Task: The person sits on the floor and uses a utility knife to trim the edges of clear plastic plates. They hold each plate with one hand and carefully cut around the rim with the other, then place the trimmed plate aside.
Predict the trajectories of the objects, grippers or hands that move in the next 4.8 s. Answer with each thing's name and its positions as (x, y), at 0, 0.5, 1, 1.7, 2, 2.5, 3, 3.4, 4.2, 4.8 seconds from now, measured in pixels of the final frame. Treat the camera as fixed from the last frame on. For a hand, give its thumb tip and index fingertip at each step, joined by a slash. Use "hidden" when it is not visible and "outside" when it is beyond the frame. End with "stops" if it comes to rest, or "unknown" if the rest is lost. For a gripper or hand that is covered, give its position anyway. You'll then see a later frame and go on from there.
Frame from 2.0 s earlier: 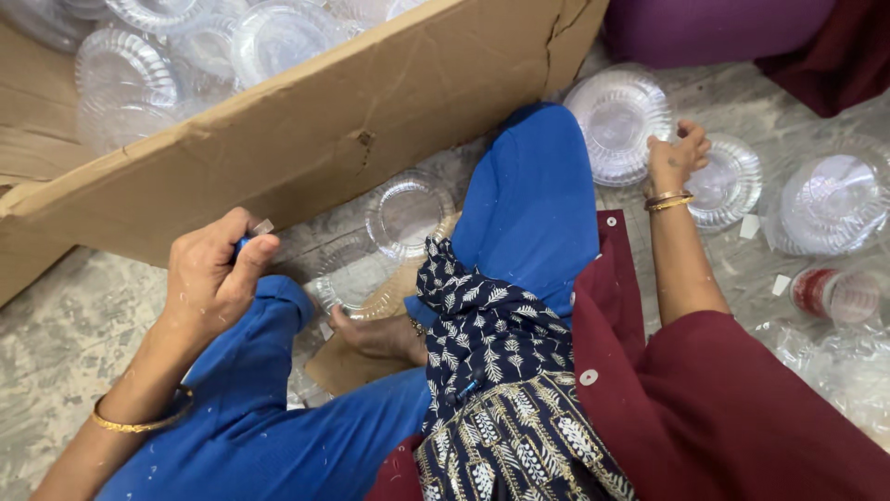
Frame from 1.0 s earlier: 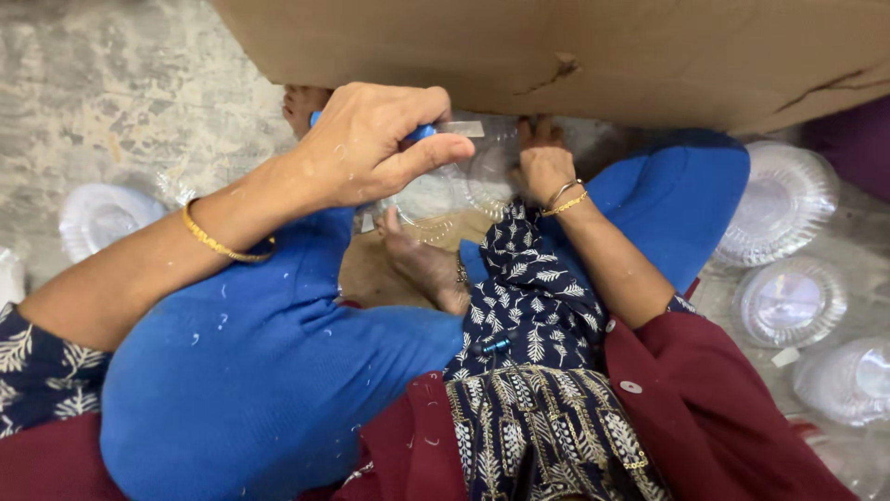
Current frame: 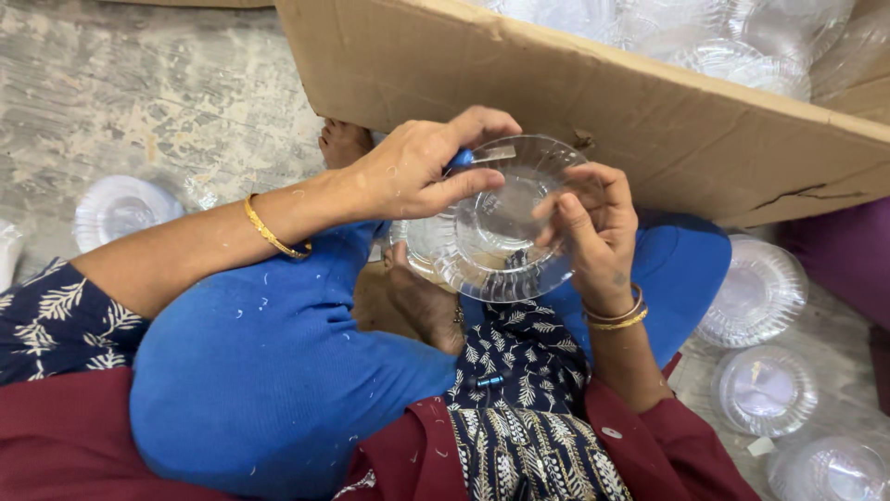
blue-handled utility knife: (459, 160) (468, 171) (462, 186) (375, 166) (370, 159) (365, 158) (369, 167) (379, 166) (379, 173) (372, 170)
clear plastic plate: (509, 218) (527, 252) (515, 255) (773, 379) (829, 465) (839, 481) stops
small stack of clear plastic plates: (765, 391) (765, 391) (765, 391) (765, 391) (765, 391) (764, 393) (800, 407) (850, 367) (855, 361) (837, 351)
left hand: (503, 182)/(515, 123) (495, 232)/(496, 166) (486, 214)/(503, 179) (394, 188)/(400, 168) (393, 181)/(396, 167) (386, 179)/(386, 168) (385, 191)/(390, 177) (395, 189)/(400, 176) (397, 197)/(402, 180) (390, 192)/(394, 179)
right hand: (568, 196)/(576, 174) (560, 200)/(551, 178) (553, 207)/(542, 190) (767, 401)/(777, 407) (821, 468)/(829, 478) (722, 383)/(780, 444) (810, 419)/(845, 441) (854, 380)/outside (874, 384)/outside (846, 376)/(877, 390)

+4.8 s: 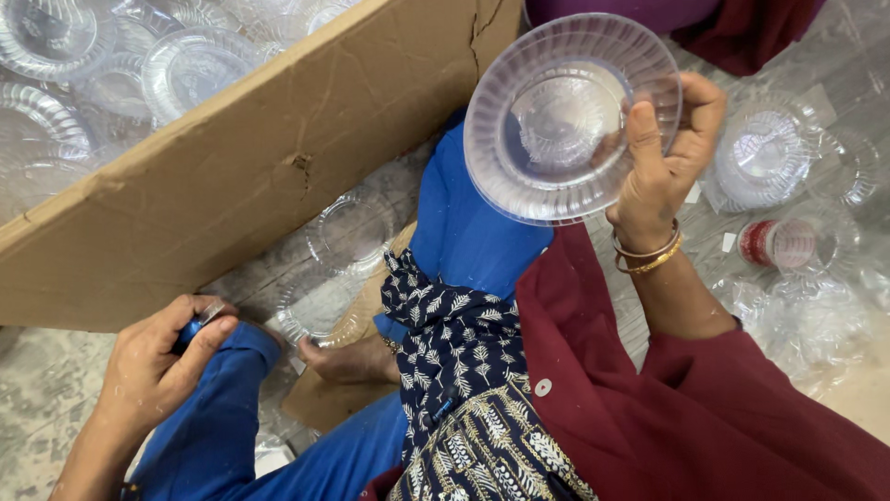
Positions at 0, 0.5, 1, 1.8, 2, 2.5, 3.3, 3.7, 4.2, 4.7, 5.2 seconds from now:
blue-handled utility knife: (193, 327) (195, 327) (195, 322) (202, 313) (205, 310) (222, 300) (247, 286) (169, 255) (162, 253) (184, 234) (176, 234)
small stack of clear plastic plates: (572, 120) (563, 101) (567, 98) (569, 108) (568, 109) (564, 98) stops
clear plastic plate: (349, 232) (349, 232) (349, 232) (349, 232) (349, 232) (349, 232) (339, 240) (193, 205) (197, 216) (235, 196) (236, 207)
left hand: (226, 326)/(223, 312) (228, 327)/(224, 311) (229, 322)/(224, 307) (235, 314)/(227, 299) (237, 312)/(227, 295) (255, 301)/(248, 288) (279, 285)/(274, 278) (222, 242)/(171, 201) (193, 226)/(156, 178) (211, 211)/(172, 156) (209, 206)/(176, 160)
right hand: (642, 105)/(668, 93) (625, 87)/(634, 71) (608, 93)/(615, 69) (593, 105)/(612, 85) (592, 107)/(620, 80) (434, 148)/(433, 124) (373, 232)/(372, 216) (248, 122)/(241, 94) (255, 139)/(234, 122) (287, 131)/(262, 108) (288, 130)/(266, 115)

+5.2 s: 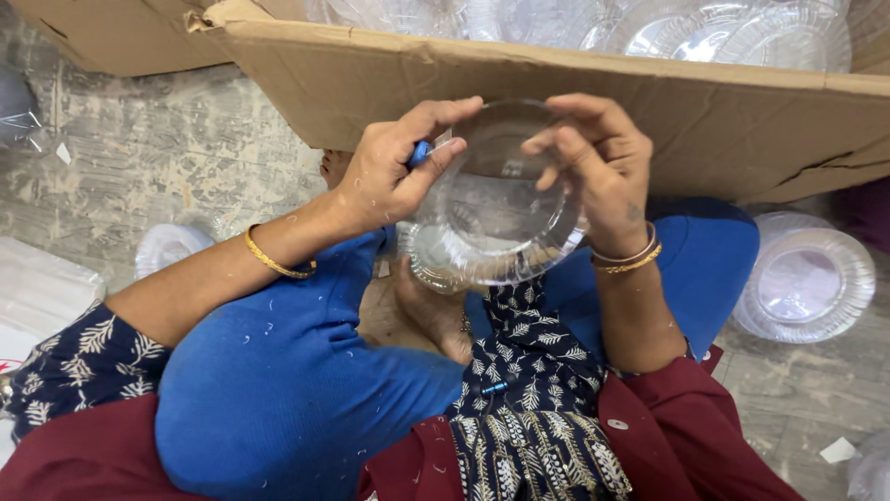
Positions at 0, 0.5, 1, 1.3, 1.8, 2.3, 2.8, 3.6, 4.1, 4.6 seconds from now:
blue-handled utility knife: (421, 152) (411, 151) (417, 140) (413, 132) (423, 146) (420, 149) (421, 150) (425, 148) (422, 148) (436, 171)
clear plastic plate: (501, 192) (508, 169) (528, 158) (532, 163) (536, 163) (534, 154) (536, 152) (502, 209) (479, 223) (476, 235)
left hand: (459, 147)/(473, 99) (458, 151)/(442, 109) (465, 172)/(437, 102) (472, 194)/(437, 92) (473, 221)/(427, 157) (477, 216)/(442, 133) (478, 204)/(447, 100) (462, 158)/(455, 129) (440, 146)/(447, 124) (459, 184)/(469, 162)
right hand: (561, 130)/(555, 102) (586, 111)/(581, 86) (582, 111)/(573, 88) (581, 114)/(569, 92) (580, 114)/(569, 94) (584, 110)/(577, 86) (582, 110)/(576, 76) (524, 160)/(509, 124) (499, 175)/(488, 154) (487, 190)/(483, 186)

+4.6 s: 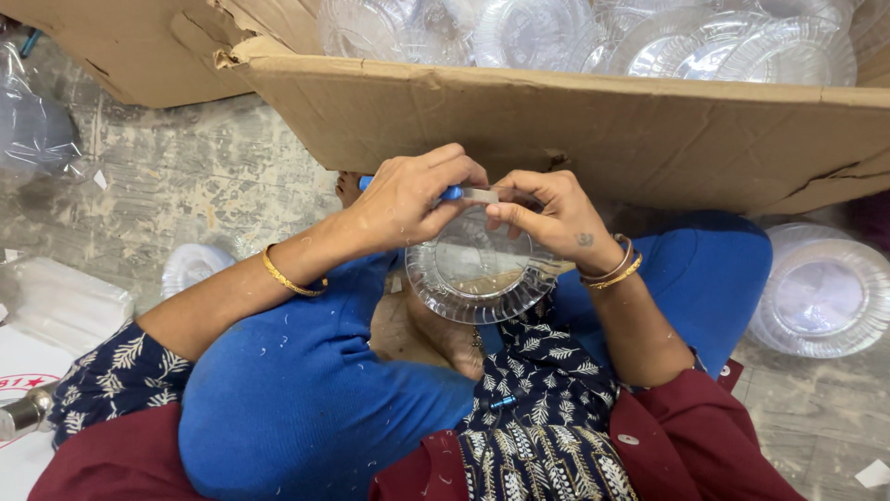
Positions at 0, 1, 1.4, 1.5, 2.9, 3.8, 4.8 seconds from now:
blue-handled utility knife: (445, 192) (435, 172) (434, 171) (433, 171) (429, 199) (430, 184) (437, 174)
clear plastic plate: (481, 253) (484, 226) (484, 225) (483, 224) (507, 202) (503, 200) (524, 260)
left hand: (467, 204)/(476, 183) (465, 178)/(466, 152) (462, 175)/(463, 151) (462, 175)/(463, 152) (448, 203)/(492, 193) (459, 199)/(465, 181) (476, 188)/(468, 166)
right hand: (496, 209)/(491, 205) (521, 169)/(509, 172) (520, 168)/(509, 169) (520, 167)/(509, 170) (542, 174)/(535, 174) (519, 171)/(519, 168) (524, 182)/(517, 183)

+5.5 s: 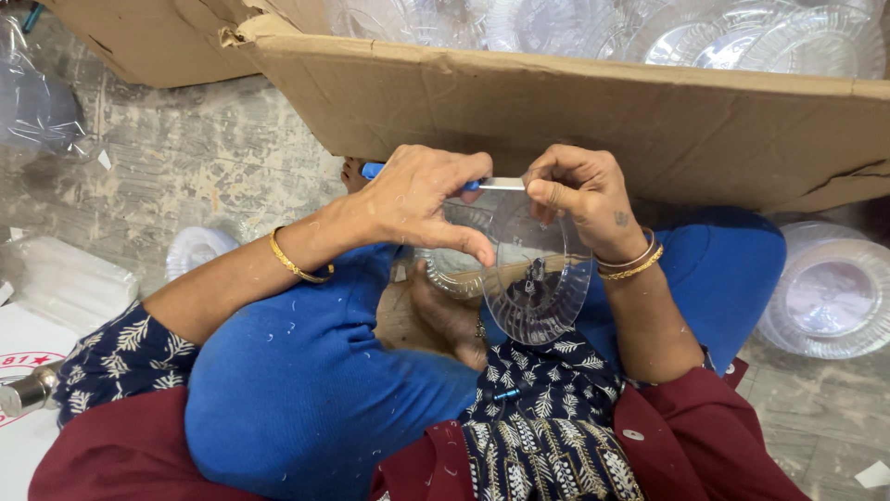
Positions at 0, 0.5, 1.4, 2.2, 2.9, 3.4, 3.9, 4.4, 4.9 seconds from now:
blue-handled utility knife: (456, 181) (452, 179) (454, 179) (452, 169) (451, 164) (449, 158) (454, 177) (450, 162) (447, 159)
clear plastic plate: (537, 262) (544, 246) (538, 223) (490, 229) (501, 209) (500, 200) (505, 221) (504, 200) (504, 195)
left hand: (485, 265)/(462, 189) (494, 256)/(470, 183) (495, 202)/(473, 181) (486, 181)/(466, 170) (489, 173)/(461, 169) (487, 169)/(464, 161) (488, 195)/(464, 184) (481, 174)/(464, 163) (484, 167)/(461, 160)
right hand: (530, 185)/(533, 188) (542, 171)/(545, 175) (551, 150)/(554, 154) (517, 174)/(518, 175) (537, 157)/(537, 156) (549, 148)/(549, 147) (530, 166)/(532, 166) (545, 148)/(545, 149) (549, 151)/(543, 148)

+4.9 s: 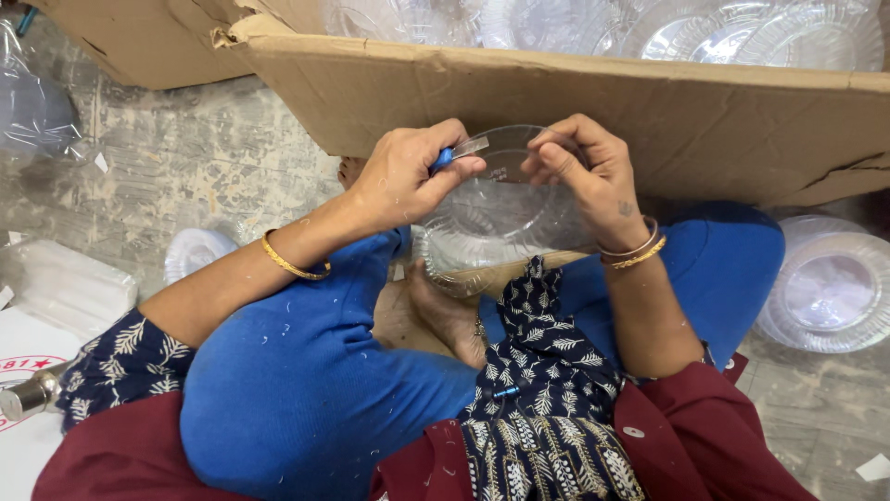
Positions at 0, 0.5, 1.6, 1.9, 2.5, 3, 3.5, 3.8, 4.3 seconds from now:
blue-handled utility knife: (442, 159) (436, 155) (445, 172) (446, 177) (450, 190) (442, 207) (466, 203) (460, 209) (460, 188)
clear plastic plate: (501, 195) (498, 201) (507, 262) (504, 268) (523, 290) (533, 265) (529, 295) (523, 303) (534, 275)
left hand: (479, 167)/(457, 160) (470, 153)/(488, 111) (482, 170)/(480, 172) (485, 180)/(482, 183) (487, 195)/(477, 200) (474, 229)/(448, 222) (484, 263)/(477, 215) (480, 264)/(452, 225) (479, 262)/(463, 201)
right hand: (545, 149)/(539, 146) (547, 152)/(537, 117) (519, 191)/(513, 192) (512, 194)/(508, 200) (516, 218)/(512, 223) (537, 175)/(529, 182) (519, 211)/(516, 221) (515, 223)/(512, 231) (534, 189)/(529, 195)

